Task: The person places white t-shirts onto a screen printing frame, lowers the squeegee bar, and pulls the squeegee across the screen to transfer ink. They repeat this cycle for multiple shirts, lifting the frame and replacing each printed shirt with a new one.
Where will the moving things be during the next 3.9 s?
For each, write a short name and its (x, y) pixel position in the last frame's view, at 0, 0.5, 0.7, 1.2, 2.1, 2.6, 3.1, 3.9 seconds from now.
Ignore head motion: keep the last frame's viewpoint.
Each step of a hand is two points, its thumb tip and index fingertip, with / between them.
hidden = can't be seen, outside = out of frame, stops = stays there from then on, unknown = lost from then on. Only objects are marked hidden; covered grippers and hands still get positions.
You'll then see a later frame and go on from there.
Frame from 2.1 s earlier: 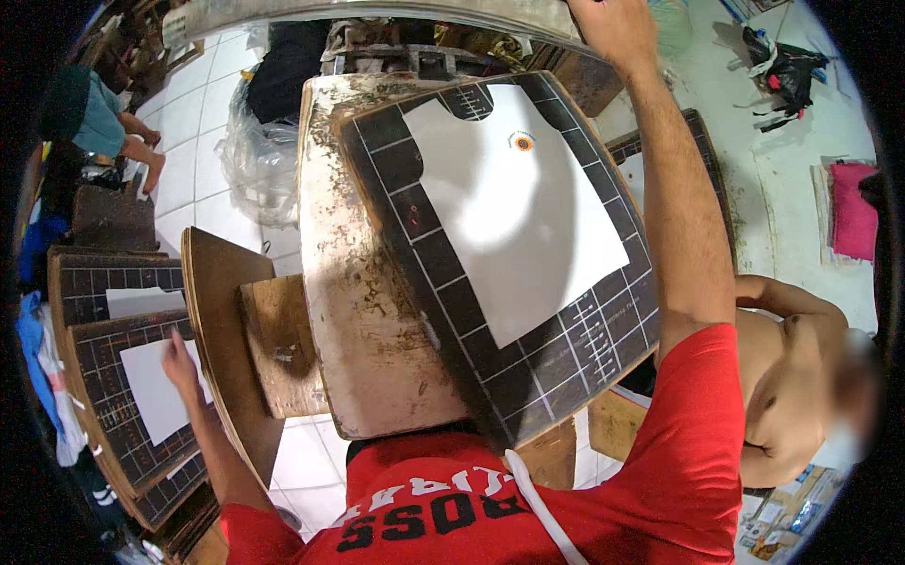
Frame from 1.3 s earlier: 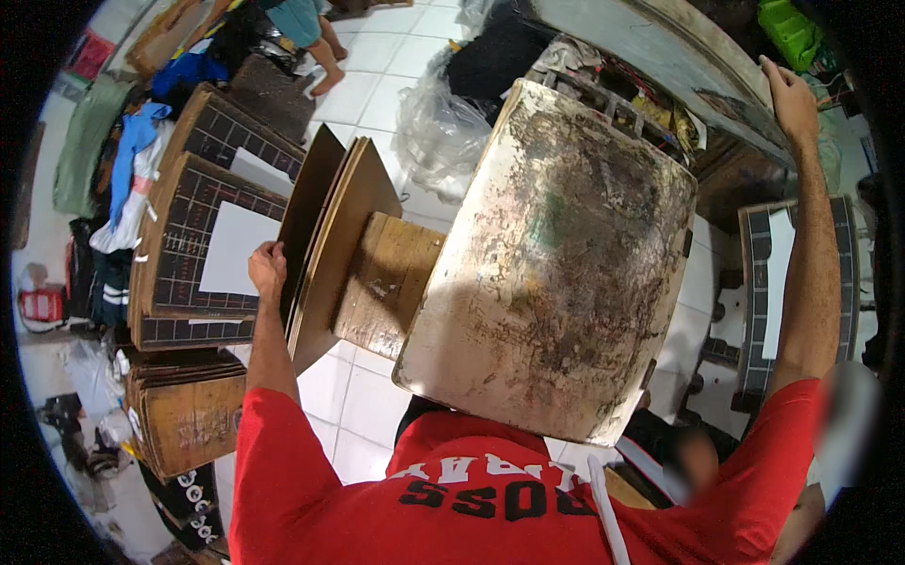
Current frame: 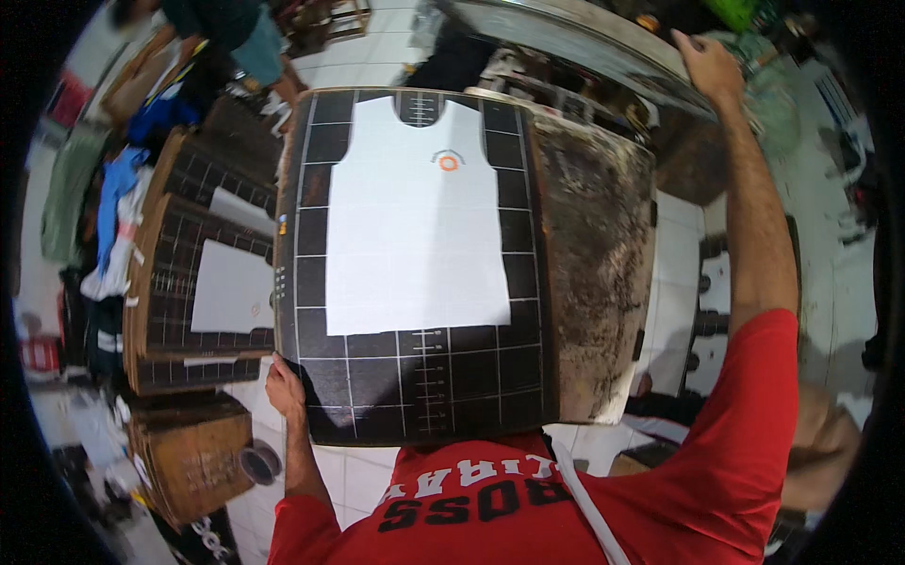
hinged screen printing frame: (580, 40) (593, 56) (598, 56) (602, 41) (608, 13) (604, 15) (609, 26) (601, 91)
black grid board with white shirt: (417, 261) (524, 283) (526, 280) stops
left hand: (281, 353)/(288, 366) (403, 357)/(379, 349) (402, 353)/(379, 345) (401, 346)/(374, 336) (559, 170)/(546, 132) (583, 159)/(570, 130) (579, 150)/(568, 120) (560, 182)/(544, 159)
right hand: (672, 35)/(692, 38) (676, 22)/(691, 43) (679, 13)/(692, 33) (682, 3)/(699, 29) outside/(705, 4) outside outside (650, 82)/(671, 90)

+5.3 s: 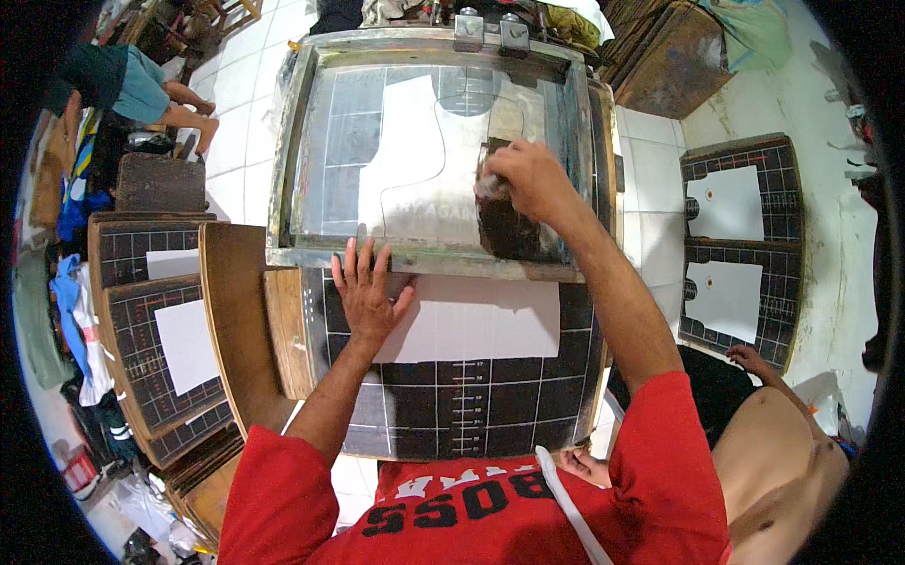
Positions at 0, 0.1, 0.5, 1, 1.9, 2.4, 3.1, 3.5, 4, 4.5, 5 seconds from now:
hinged screen printing frame: (431, 153) (430, 152) (430, 151) (430, 151) (428, 149) (356, 111) outside outside outside outside outside
small ink-stained squeegee: (495, 181) (500, 218) (499, 242) (506, 173) (508, 199) (615, 164) hidden hidden hidden outside outside
black grid board with white shirt: hidden hidden hidden hidden hidden hidden (251, 326) (224, 310) (201, 424) (338, 302) (363, 291)
right hand: (502, 189)/(493, 174) (516, 215)/(502, 203) (518, 248)/(504, 229) (525, 181)/(512, 162) (534, 214)/(521, 193) (583, 149)/(616, 144) outside outside outside outside outside

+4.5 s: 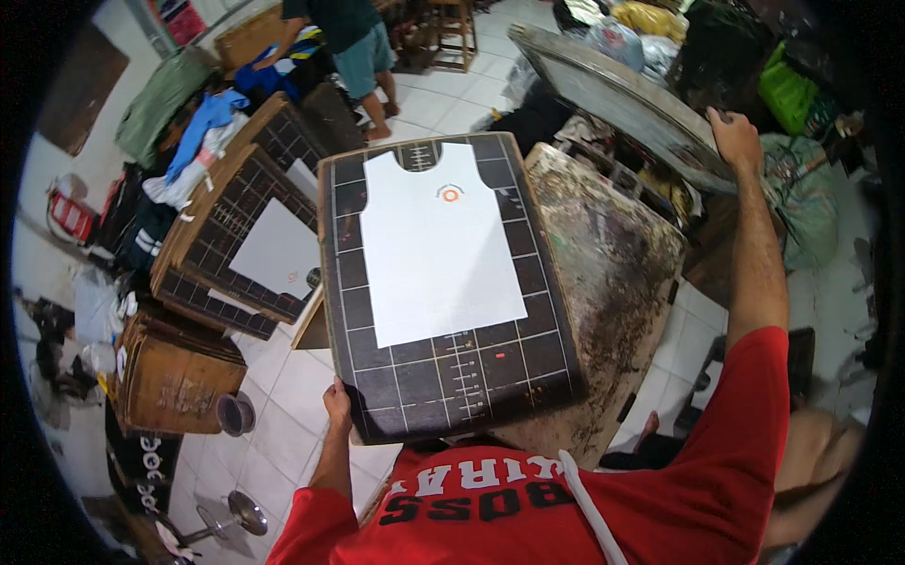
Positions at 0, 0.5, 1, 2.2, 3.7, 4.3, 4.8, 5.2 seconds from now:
hinged screen printing frame: (629, 110) (633, 118) (633, 111) (607, 171) (573, 224) (570, 218) (578, 181) (631, 130)
small ink-stained squeegee: (724, 117) (726, 137) hidden (674, 214) (615, 254) (605, 276) (660, 256) hidden
black grid board with white shirt: (445, 290) (480, 286) (548, 325) (546, 316) stops
left hand: (334, 373)/(336, 380) (340, 289)/(333, 305) (422, 341)/(399, 332) (491, 173)/(502, 178) (503, 285)/(510, 250) (505, 288)/(512, 253) (557, 215)/(559, 188) (385, 216)/(377, 212)
right hand: (709, 110)/(727, 113) (708, 129)/(726, 127) (713, 109)/(730, 128) (661, 204)/(676, 213) (623, 263)/(622, 249) (610, 291)/(613, 273) (653, 243)/(666, 246) (724, 157)/(742, 165)

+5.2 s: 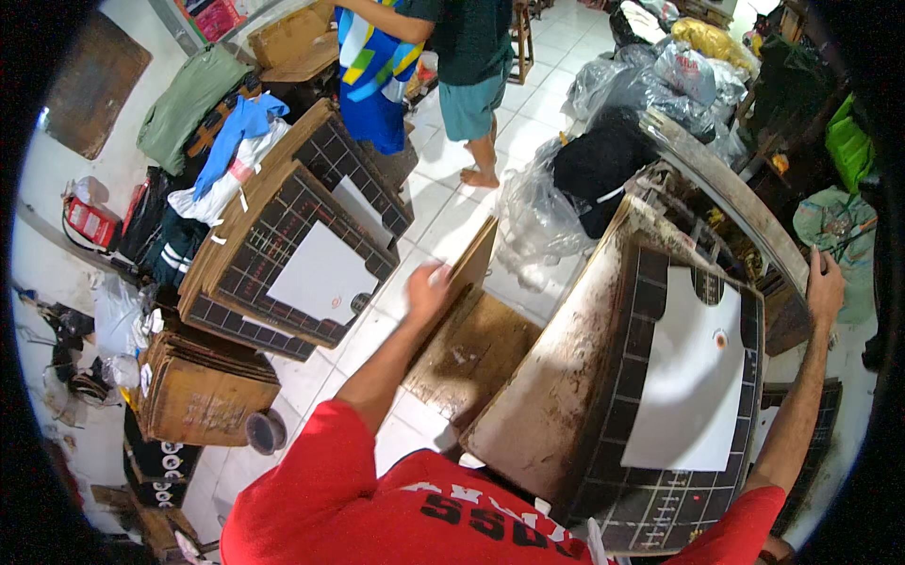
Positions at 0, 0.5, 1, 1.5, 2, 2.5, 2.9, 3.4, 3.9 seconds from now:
hinged screen printing frame: (728, 198) (745, 191) (739, 176) (737, 175) (735, 193) (726, 192) (740, 201) (723, 242) (664, 293)
small ink-stained squeegee: hidden hidden hidden hidden (813, 235) (817, 242) (803, 262) (783, 286) (670, 358)
black grid board with white shirt: hidden (438, 293) (398, 278) (541, 355) (545, 349) (617, 386) (618, 385) (639, 387) (639, 387)
left hand: (460, 273)/(448, 264) (414, 316)/(412, 298) (363, 302)/(362, 293) (456, 458)/(422, 438) (390, 389)/(384, 400) (488, 423)/(465, 402) (486, 418)/(462, 392) (572, 307)/(557, 288) (579, 318)/(564, 303)
right hand: (815, 248)/(825, 253) (827, 237)/(830, 246) (819, 213)/(828, 218) (812, 197)/(820, 197) (807, 227)/(816, 228) (809, 233)/(818, 235) (819, 210)/(824, 229) (776, 278)/(782, 285) (670, 365)/(677, 353)

